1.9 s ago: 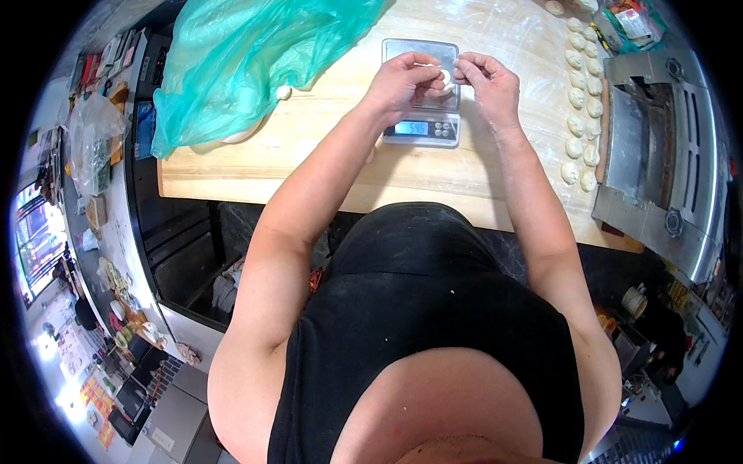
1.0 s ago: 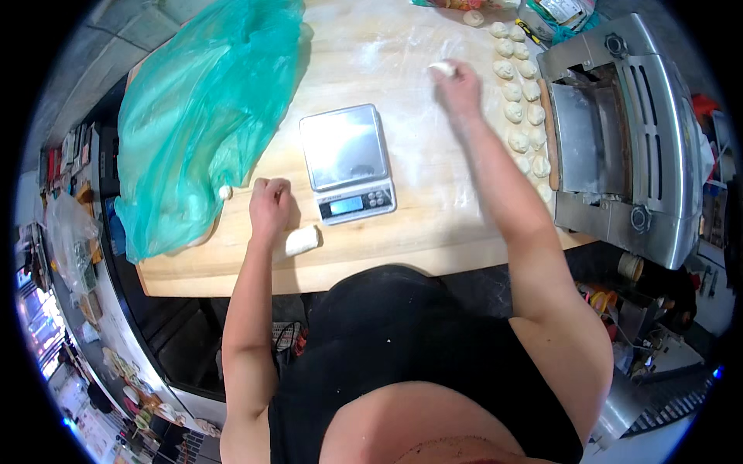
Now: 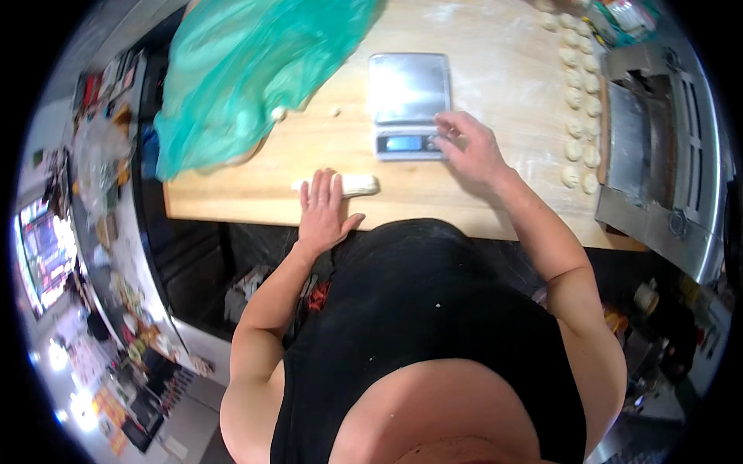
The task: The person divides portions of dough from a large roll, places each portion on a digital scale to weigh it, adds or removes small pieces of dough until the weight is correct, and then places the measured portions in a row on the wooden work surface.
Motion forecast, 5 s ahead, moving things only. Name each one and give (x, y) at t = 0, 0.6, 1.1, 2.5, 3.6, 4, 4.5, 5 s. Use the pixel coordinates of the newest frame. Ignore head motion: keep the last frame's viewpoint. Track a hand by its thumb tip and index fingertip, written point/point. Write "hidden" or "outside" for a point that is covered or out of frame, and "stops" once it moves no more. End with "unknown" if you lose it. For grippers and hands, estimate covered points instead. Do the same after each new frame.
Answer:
long dough roll: (336, 186) (348, 185) (371, 216) (335, 184) stops
small dough scrap: (279, 114) (279, 114) (279, 114) (279, 114) (343, 109) (378, 108) (395, 95) (409, 85)
left hand: (357, 207)/(334, 169) (389, 180)/(379, 156) (424, 193)/(432, 159) (428, 78)/(424, 90) (281, 119)/(278, 110) (372, 88)/(374, 93) (426, 99)/(426, 75) (428, 82)/(426, 71)
right hand: (437, 143)/(437, 119) (349, 170)/(343, 150) (392, 196)/(364, 146) (429, 91)/(423, 79) (449, 83)/(454, 86) (394, 105)/(386, 93) (438, 92)/(441, 83) (456, 75)/(451, 73)

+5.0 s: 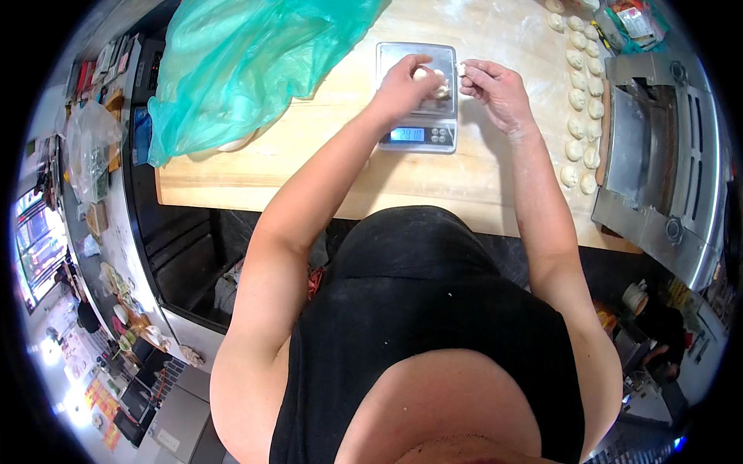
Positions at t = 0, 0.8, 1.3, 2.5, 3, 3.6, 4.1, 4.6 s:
long dough roll: (349, 172) (349, 172) (349, 172) (348, 162) (341, 171) (343, 163) (344, 151) (428, 143)
round dough portion: (441, 88) (437, 86) (437, 88) (471, 48) (557, 41) stops
small dough scrap: (419, 74) (424, 80) (427, 84) (350, 100) stops
left hand: (439, 73)/(437, 61) (437, 74)/(431, 68) (428, 58)/(439, 79) (359, 182)/(345, 143) (359, 202)/(337, 157) (358, 179)/(332, 140) (355, 158)/(330, 122) (430, 168)/(430, 134)
right hand: (469, 69)/(463, 66) (452, 94)/(454, 91) (441, 80)/(440, 71) (474, 43)/(480, 42) (565, 51)/(574, 43) (567, 74)/(582, 77) (578, 105)/(585, 92) (465, 129)/(472, 90)

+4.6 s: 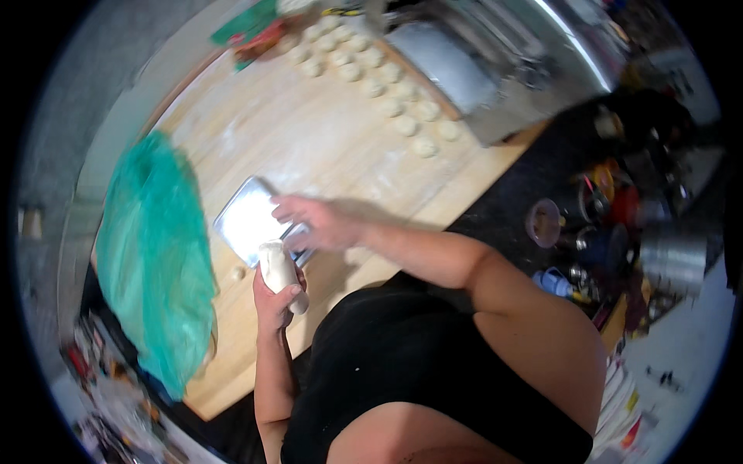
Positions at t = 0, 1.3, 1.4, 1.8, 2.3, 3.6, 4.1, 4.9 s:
long dough roll: (281, 274) (302, 259) (300, 262) (287, 288) (276, 310) stops
round dough portion: hidden hidden hidden (252, 205) (255, 231) (272, 215) stops
small dough scrap: (238, 273) (238, 273) (238, 273) (238, 273) (237, 248) hidden hidden hidden
left hand: (295, 288)/(285, 259) (316, 273)/(301, 246) (314, 279)/(298, 252) (269, 306)/(253, 290) (234, 248)/(236, 235) (281, 223)/(265, 219) (242, 225)/(252, 215) (273, 226)/(258, 208)
right hand: (290, 241)/(277, 202) (297, 296)/(256, 257) (290, 296)/(257, 267) (254, 225)/(249, 196) (259, 230)/(252, 219) (274, 218)/(270, 213) (259, 228)/(257, 214) (274, 219)/(278, 209)

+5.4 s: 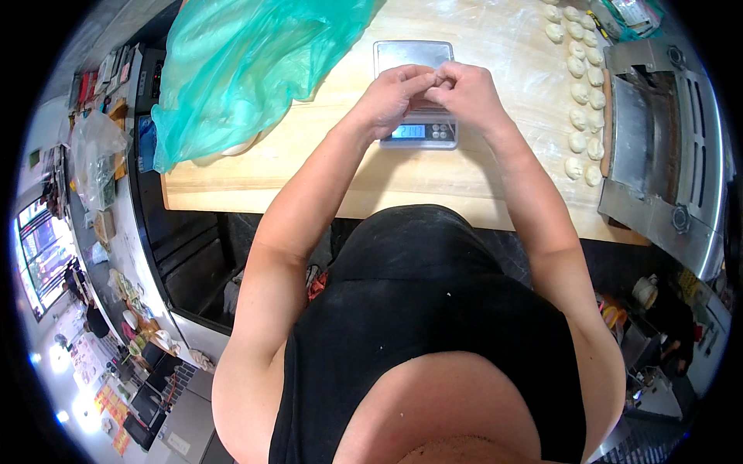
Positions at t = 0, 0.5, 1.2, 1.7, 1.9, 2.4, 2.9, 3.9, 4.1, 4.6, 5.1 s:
round dough portion: (427, 86) (425, 85) (425, 90) (427, 87) (406, 73) hidden hidden (424, 88) stops
small dough scrap: hidden hidden hidden (392, 84) hidden hidden hidden (397, 80) (391, 80) (375, 80) (357, 80)
left hand: (425, 68)/(434, 73) (398, 59)/(398, 65) (421, 75)/(415, 73) (396, 61)/(399, 70) (420, 83)/(405, 66) (441, 93)/(428, 84) (432, 79)/(440, 81) (403, 63)/(403, 67) (429, 84)/(422, 67) (428, 71)/(426, 74) (357, 67)/(364, 59)
right hand: (429, 89)/(435, 84) (443, 72)/(442, 69) (434, 74)/(438, 76) (436, 70)/(436, 67) (422, 80)/(425, 77) (442, 78)/(440, 78) (431, 83)/(442, 80) (442, 85)/(444, 75) (437, 88)/(439, 81) (443, 67)/(444, 66) (457, 68)/(454, 56)

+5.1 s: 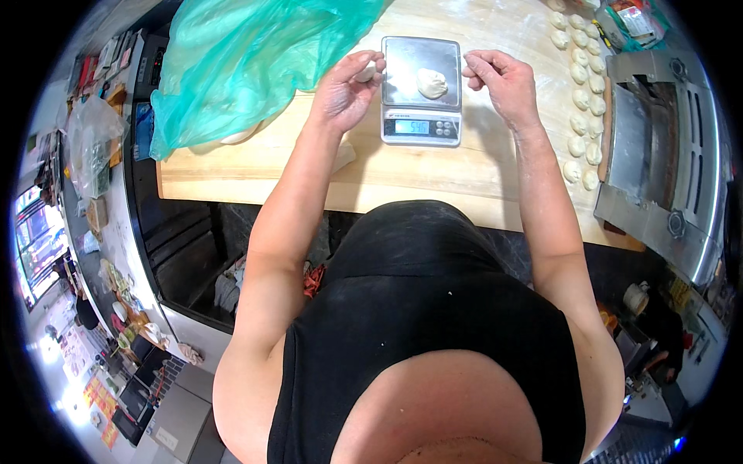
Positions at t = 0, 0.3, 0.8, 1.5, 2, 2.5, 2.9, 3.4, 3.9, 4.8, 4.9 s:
long dough roll: (344, 155) (344, 155) (346, 152) (338, 172) (442, 125) (441, 126) (408, 155) (347, 147) hidden hidden hidden
round dough portion: (432, 84) (432, 84) (516, 58) (561, 58) stops
round dough portion: hidden hidden hidden hidden hidden hidden (493, 70) (440, 81) stops
small dough scrap: (367, 72) (354, 81) (359, 91) (359, 91) (359, 91) (359, 91) (359, 91) (362, 85) hidden hidden hidden
left hand: (368, 59)/(374, 51) (353, 67)/(367, 72) (362, 163)/(339, 128) (341, 180)/(331, 152) (441, 157)/(444, 112) (459, 163)/(468, 131) (406, 176)/(419, 136) (361, 93)/(365, 76) (440, 62)/(447, 78) (448, 67)/(446, 75) (446, 65)/(445, 73)
right hand: (467, 66)/(463, 55) (453, 72)/(449, 57) (508, 50)/(512, 47) (554, 65)/(566, 62) (433, 113)/(439, 94) (442, 157)/(424, 91) (461, 78)/(470, 62) (466, 79)/(468, 63) (441, 82)/(441, 70) (453, 93)/(444, 45) (453, 93)/(444, 46)

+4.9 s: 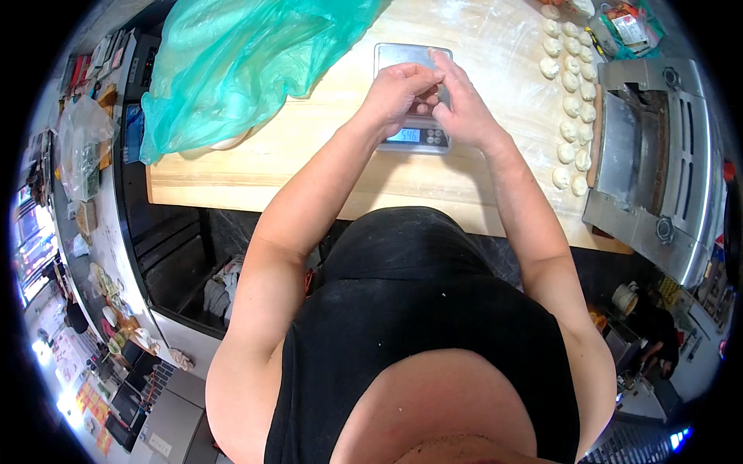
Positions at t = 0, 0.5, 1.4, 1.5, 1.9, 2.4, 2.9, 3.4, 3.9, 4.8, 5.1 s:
long dough roll: hidden hidden (318, 148) (319, 147) (345, 139) (428, 127) (440, 133) (406, 162) (299, 143) (351, 99) (378, 99)
round dough portion: (432, 91) (432, 91) (494, 69) (552, 80) (553, 84) stops
round dough portion: hidden hidden hidden hidden hidden hidden hidden (488, 71) (422, 93) (422, 93) hidden
left hand: (438, 74)/(437, 82) (429, 71)/(432, 84) (331, 147)/(319, 131) (317, 139)/(319, 126) (368, 145)/(358, 125) (442, 149)/(438, 118) (444, 168)/(453, 147) (418, 176)/(418, 156) (308, 119)/(305, 113) (345, 68)/(367, 78) (381, 62)/(399, 76)
right hand: (444, 102)/(437, 54) (438, 78)/(435, 72) (494, 67)/(506, 64) (543, 76)/(557, 79) (541, 66)/(554, 61) (425, 138)/(424, 102) (430, 166)/(409, 117) (455, 70)/(469, 61) (514, 64)/(530, 52) (436, 89)/(435, 79) (391, 92)/(387, 78)

